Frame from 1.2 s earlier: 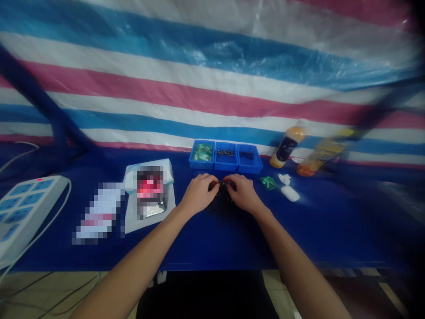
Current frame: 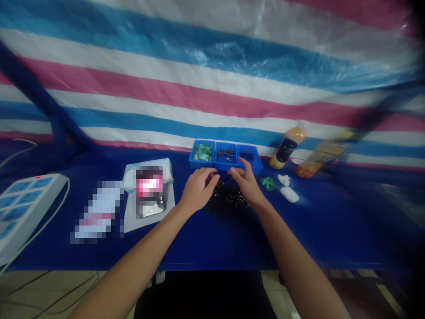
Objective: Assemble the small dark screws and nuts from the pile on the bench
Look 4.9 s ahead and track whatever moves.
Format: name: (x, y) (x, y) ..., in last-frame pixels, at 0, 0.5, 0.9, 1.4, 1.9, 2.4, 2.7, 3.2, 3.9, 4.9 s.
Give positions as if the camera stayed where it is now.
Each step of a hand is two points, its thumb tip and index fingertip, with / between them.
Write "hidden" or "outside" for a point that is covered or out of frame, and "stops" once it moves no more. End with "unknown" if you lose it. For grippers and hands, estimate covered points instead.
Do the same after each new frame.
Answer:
left hand: (217, 177)/(219, 173) (215, 184)/(216, 183) (216, 184)/(217, 183) (216, 185)/(216, 183) (221, 180)/(222, 187) (219, 182)/(221, 187) (220, 181)/(220, 184) (218, 177)/(222, 179) (213, 181)/(213, 182) (215, 179)/(215, 182)
right hand: (233, 169)/(233, 161) (225, 189)/(224, 187) (221, 197)/(221, 197) (221, 196)/(221, 197) (224, 183)/(225, 183) (223, 184)/(223, 178) (226, 180)/(226, 188) (245, 166)/(245, 165) (216, 206)/(218, 203) (221, 195)/(218, 195)

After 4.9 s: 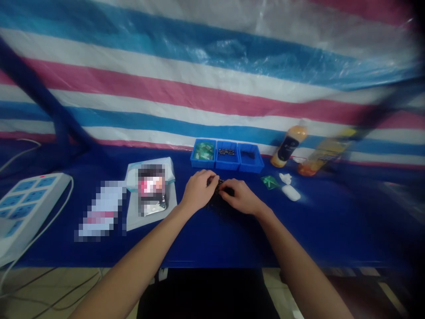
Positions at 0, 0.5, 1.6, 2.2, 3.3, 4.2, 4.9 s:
right hand: (222, 194)/(219, 194) (223, 185)/(223, 182) (246, 165)/(247, 162) (247, 182)/(240, 181) (227, 180)/(228, 188) (234, 189)/(231, 187) (229, 190)/(228, 189)

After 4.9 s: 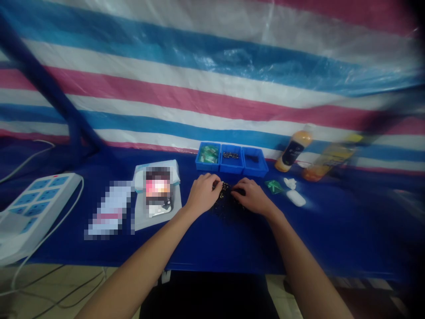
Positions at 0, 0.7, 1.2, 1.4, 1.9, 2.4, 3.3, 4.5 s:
small dark screw with nut: hidden hidden (229, 184) (229, 184) (231, 183) (245, 175) hidden hidden
left hand: (221, 183)/(221, 184) (225, 182)/(222, 189) (228, 187)/(228, 186) (229, 188)/(230, 185) (228, 186)/(228, 185) (223, 179)/(224, 170) (221, 180)/(223, 180) (224, 180)/(225, 182)
right hand: (233, 193)/(232, 192) (236, 182)/(233, 184) (234, 184)/(230, 181) (233, 185)/(230, 176) (233, 180)/(235, 192) (245, 172)/(245, 181) unknown

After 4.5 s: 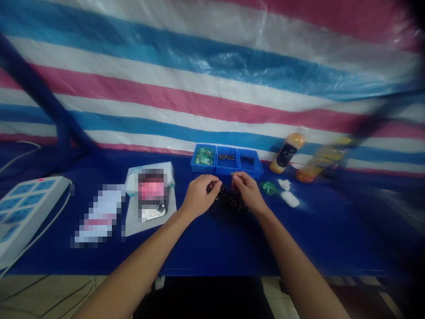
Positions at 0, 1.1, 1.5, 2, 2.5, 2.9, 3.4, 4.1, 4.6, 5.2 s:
small dark screw with nut: hidden (224, 185) (224, 185) (232, 179) hidden hidden hidden hidden hidden hidden
right hand: (234, 177)/(233, 179) (228, 186)/(226, 185) (227, 186)/(225, 183) (233, 177)/(235, 189) (235, 180)/(235, 178) (222, 193)/(224, 190) (226, 191)/(224, 189) (224, 194)/(222, 194) (225, 192)/(221, 194) (227, 185)/(224, 183)

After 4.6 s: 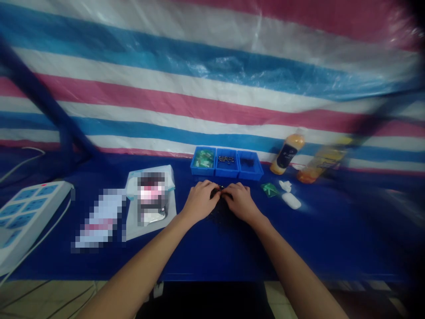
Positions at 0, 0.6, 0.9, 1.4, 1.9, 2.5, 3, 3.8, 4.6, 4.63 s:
small dark screw with nut: (221, 190) (222, 185) (225, 185) (241, 176) hidden hidden hidden hidden hidden hidden
left hand: (219, 193)/(220, 191) (221, 189)/(222, 188) (221, 187)/(222, 182) (217, 182)/(219, 183) (217, 188)/(217, 187) (218, 190)/(219, 188) (219, 190)/(220, 189) (221, 187)/(221, 193) (220, 185)/(222, 189) (220, 185)/(222, 189)
right hand: (224, 195)/(221, 196) (226, 187)/(224, 185) (228, 184)/(226, 188) (243, 174)/(241, 181) (229, 194)/(229, 192) (231, 189)/(229, 190) (229, 194)/(227, 195) (226, 190)/(224, 182) (228, 185)/(226, 192) (228, 185)/(226, 192)

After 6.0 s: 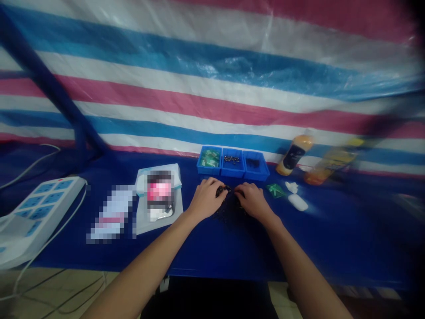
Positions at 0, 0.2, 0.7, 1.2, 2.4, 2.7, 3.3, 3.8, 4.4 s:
small dark screw with nut: hidden hidden hidden (231, 187) (231, 186) (232, 185) (249, 178) hidden hidden
left hand: (227, 191)/(225, 188) (226, 191)/(225, 188) (226, 191)/(225, 188) (226, 188)/(226, 187) (228, 188)/(230, 188) (229, 188)/(231, 189) (224, 181)/(226, 181) (224, 184)/(226, 185) (224, 185)/(226, 185)
right hand: (237, 193)/(235, 194) (236, 195)/(234, 194) (238, 195)/(234, 193) (235, 190)/(232, 188) (234, 184)/(233, 188) (235, 183)/(235, 194) (250, 174)/(249, 182) (239, 191)/(239, 188) (240, 189)/(237, 188)

